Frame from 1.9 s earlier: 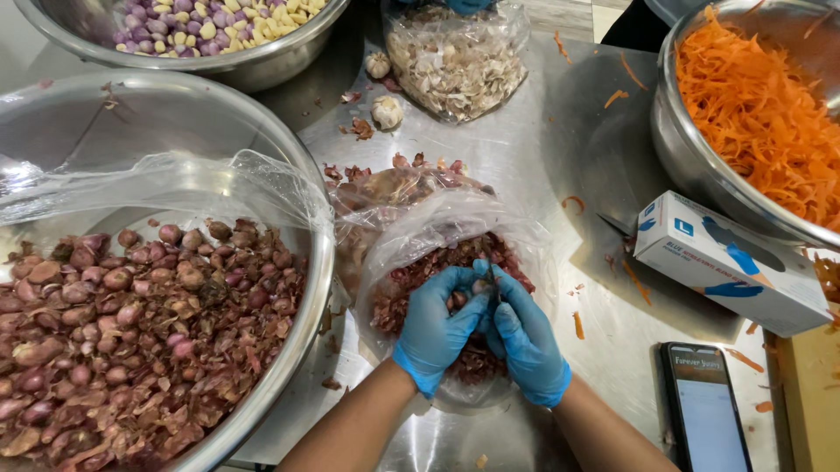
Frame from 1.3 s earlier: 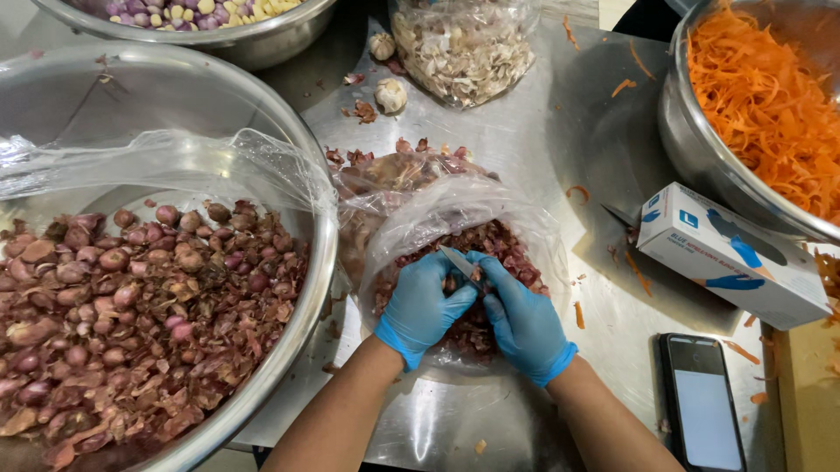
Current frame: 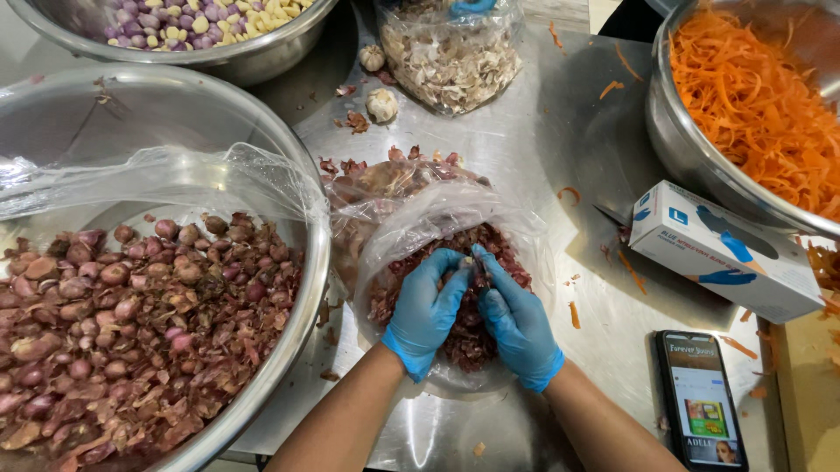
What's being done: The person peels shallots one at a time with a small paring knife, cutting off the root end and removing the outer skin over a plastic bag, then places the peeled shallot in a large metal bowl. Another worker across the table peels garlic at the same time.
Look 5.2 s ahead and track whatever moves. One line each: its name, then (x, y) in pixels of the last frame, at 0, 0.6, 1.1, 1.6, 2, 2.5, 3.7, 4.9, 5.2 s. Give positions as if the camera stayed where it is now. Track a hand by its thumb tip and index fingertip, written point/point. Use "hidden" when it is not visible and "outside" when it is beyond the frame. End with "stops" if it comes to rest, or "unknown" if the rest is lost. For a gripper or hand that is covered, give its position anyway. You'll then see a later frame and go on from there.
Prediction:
small paring knife: (483, 278) (483, 279) (479, 268) (484, 270) (513, 279) (492, 280) (460, 279) (479, 299) (529, 288)
left hand: (466, 271)/(466, 268) (468, 272)/(473, 264) (470, 271)/(468, 260) (472, 271)/(475, 250) (476, 268)/(484, 263) (485, 288)/(490, 274) (461, 289)/(462, 283) unknown
right hand: (484, 295)/(482, 253) (492, 300)/(482, 250) (490, 293)/(484, 249) (494, 290)/(476, 259) (518, 278)/(502, 245) (501, 304)/(485, 255) (475, 305)/(467, 268) (486, 319)/(485, 291) (523, 296)/(524, 272)

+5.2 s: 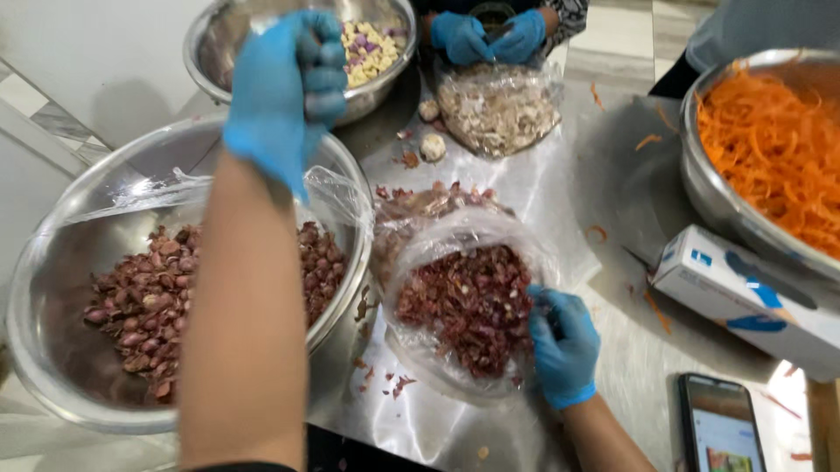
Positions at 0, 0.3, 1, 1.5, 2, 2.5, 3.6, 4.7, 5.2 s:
small paring knife: (541, 308) (532, 301) (506, 300) (502, 312) (504, 282) (509, 288) (501, 293) (482, 305) (479, 312)
small purple shallot: hidden hidden (498, 312) (498, 310) (495, 299) (494, 295) (484, 304) (472, 299) (472, 299)
left hand: (327, 35)/(337, 22) (445, 251)/(467, 253) (495, 314)/(499, 306) (494, 312)/(494, 307) (492, 299)/(493, 295) (484, 303)/(483, 290) (486, 306)/(492, 302) (475, 301)/(476, 303) (474, 303)/(477, 310)
right hand: (535, 314)/(538, 293) (525, 320)/(536, 295) (515, 333)/(518, 298) (501, 332)/(500, 303) (506, 305)/(500, 303) (505, 313)/(501, 306) (501, 315)/(494, 307) (486, 324)/(482, 287) (480, 332)/(480, 288)

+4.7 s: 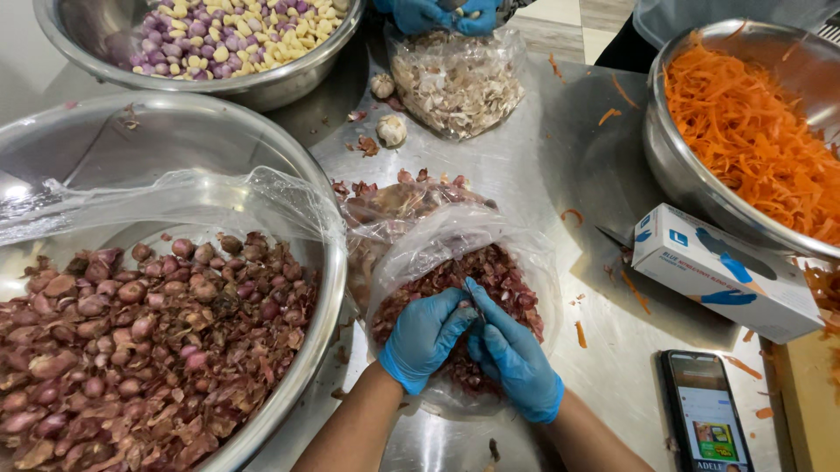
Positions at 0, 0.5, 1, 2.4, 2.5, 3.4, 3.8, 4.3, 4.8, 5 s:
small paring knife: (476, 309) (476, 320) (480, 296) (478, 315) (474, 316) (488, 311) (461, 316) (458, 315) (473, 306) (464, 309)
left hand: (471, 308)/(470, 308) (471, 311)/(471, 315) (468, 301)/(471, 302) (471, 314)/(466, 311) (467, 313)/(466, 308) (462, 302)/(464, 301) (463, 316)/(461, 308) (466, 313)/(457, 312) (448, 298)/(447, 294) (452, 295)/(453, 292)
right hand: (487, 334)/(472, 288) (482, 344)/(471, 291) (492, 322)/(472, 291) (498, 336)/(467, 297) (493, 341)/(467, 296) (499, 322)/(474, 300) (481, 347)/(471, 295) (473, 346)/(467, 304) (482, 333)/(469, 295) (476, 335)/(465, 293)

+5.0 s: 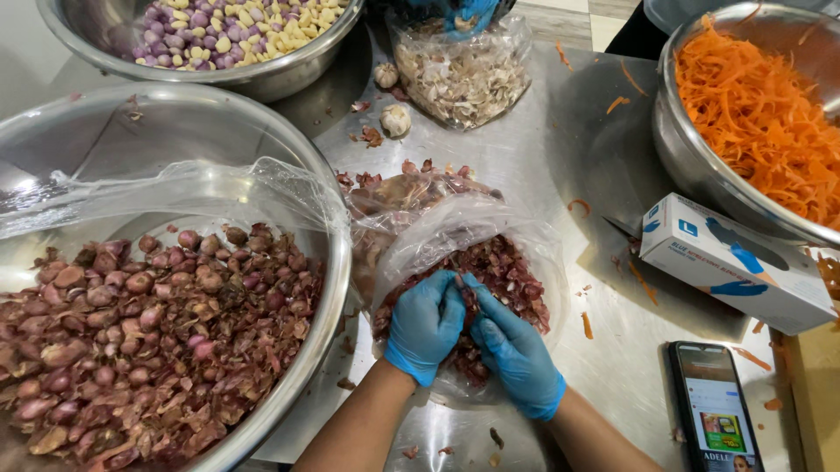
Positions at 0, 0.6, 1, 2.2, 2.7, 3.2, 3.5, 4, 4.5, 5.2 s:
small paring knife: (470, 299) (480, 295) (474, 300) (510, 284) (473, 302) (482, 290) (474, 289) (470, 288) (481, 299) (500, 291)
small purple shallot: (462, 288) (467, 286) (464, 289) (454, 284) (467, 286) (466, 285) (465, 282) (468, 285) (478, 296) (485, 304)
left hand: (458, 285)/(459, 282) (471, 292)/(463, 295) (467, 293)/(462, 289) (456, 283)/(458, 285) (469, 288)/(469, 285) (466, 288)/(467, 281) (462, 286)/(464, 281) (466, 289)/(469, 285) (475, 300)/(475, 294) (489, 307)/(483, 303)
right hand: (482, 325)/(471, 283) (494, 322)/(475, 275) (485, 323)/(473, 277) (504, 302)/(505, 260) (481, 331)/(482, 278) (491, 318)/(479, 281) (486, 322)/(477, 274) (480, 327)/(483, 279) (487, 322)/(486, 285) (506, 304)/(499, 305)

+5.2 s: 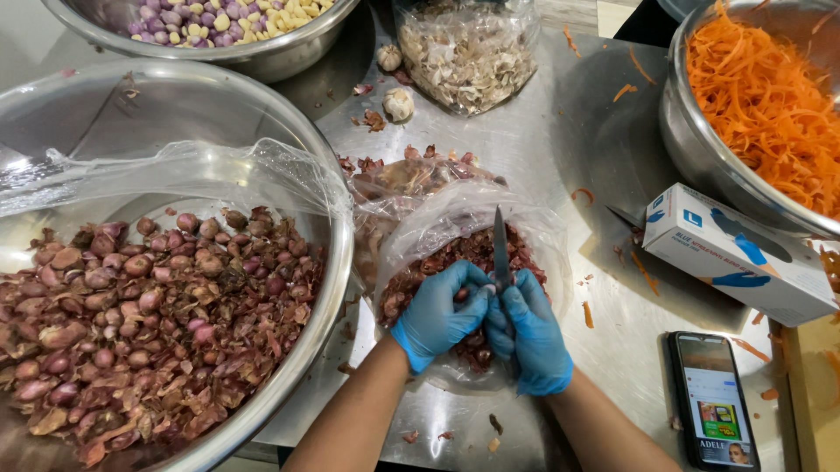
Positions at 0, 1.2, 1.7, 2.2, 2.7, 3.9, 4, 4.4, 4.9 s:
small paring knife: (503, 278) (517, 269) (510, 264) (503, 262) (495, 259) (466, 276) (471, 273) (479, 278) (498, 272)
left hand: (492, 293)/(486, 289) (486, 292)/(483, 282) (546, 439)/(538, 397) outside (451, 403)/(449, 364) (475, 284)/(476, 266) (476, 285)/(479, 269) (478, 288)/(480, 278) (484, 287)/(484, 278)
right hand: (509, 291)/(502, 292) (524, 279)/(510, 271) (513, 274)/(495, 259) (503, 271)/(480, 250) (495, 282)/(477, 259) (487, 296)/(485, 258) (489, 297)/(486, 264) (493, 298)/(491, 270) (508, 278)/(498, 286)

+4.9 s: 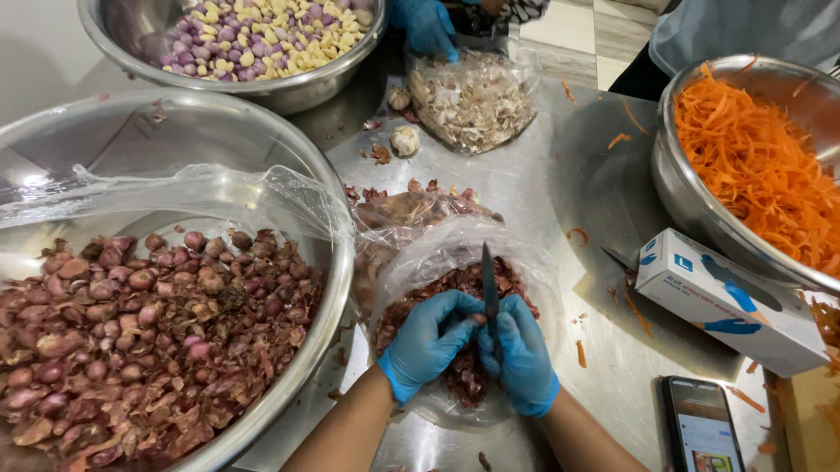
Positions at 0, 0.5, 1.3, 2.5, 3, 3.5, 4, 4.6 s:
small paring knife: (492, 308) (497, 307) (480, 310) (471, 307) (476, 307) (475, 308) (472, 309) (482, 315)
small purple shallot: (479, 319) (479, 308) (473, 303) (464, 305) (460, 302) (465, 297) (468, 302) (467, 305)
left hand: (478, 323)/(478, 314) (474, 316)/(475, 302) (468, 309)/(471, 299) (462, 313)/(463, 298) (463, 305)/(467, 296) (465, 310)/(468, 281) (468, 318)/(475, 286) (470, 314)/(478, 289)
right hand: (502, 315)/(492, 323) (507, 309)/(486, 311) (490, 327)/(486, 288) (479, 338)/(474, 300) (485, 329)/(469, 301) (486, 333)/(471, 304) (487, 338)/(474, 302) (492, 331)/(476, 307)

